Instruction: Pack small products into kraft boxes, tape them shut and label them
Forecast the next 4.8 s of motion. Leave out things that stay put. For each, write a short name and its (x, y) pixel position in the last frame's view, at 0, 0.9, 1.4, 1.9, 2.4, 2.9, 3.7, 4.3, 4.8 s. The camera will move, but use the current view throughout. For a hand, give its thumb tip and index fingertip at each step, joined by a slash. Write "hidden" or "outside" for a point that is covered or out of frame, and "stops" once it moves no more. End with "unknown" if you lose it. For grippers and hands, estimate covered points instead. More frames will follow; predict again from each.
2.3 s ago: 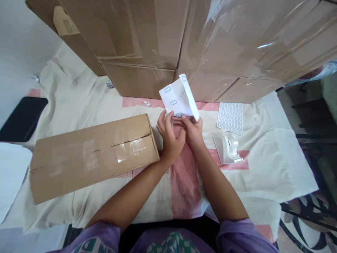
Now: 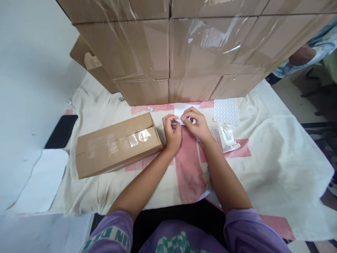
long kraft box: (119, 145) (125, 144) (123, 144) (121, 143) (122, 142) (124, 141) stops
white label sheet, mostly used: (186, 111) (194, 117) stops
small white label sticker: (180, 122) (156, 146) (156, 148) (158, 145) (155, 145) (154, 141) stops
left hand: (179, 123)/(178, 119) (106, 128)/(109, 128) (101, 127)/(102, 124) (77, 122)/(86, 124) unknown
right hand: (183, 119)/(181, 120) (154, 150)/(155, 149) (156, 145)/(158, 149) (156, 148)/(160, 147) (153, 145)/(158, 147) (154, 143)/(158, 144) (159, 132)/(169, 135) (154, 141)/(163, 138) (155, 144)/(156, 141)

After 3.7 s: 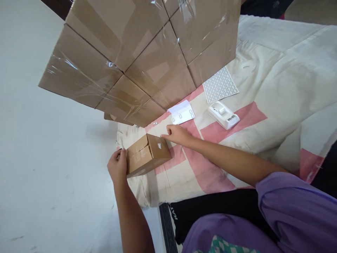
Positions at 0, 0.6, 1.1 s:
right hand: (160, 138)/(170, 136) (158, 146)/(166, 140) (160, 148)/(162, 145)

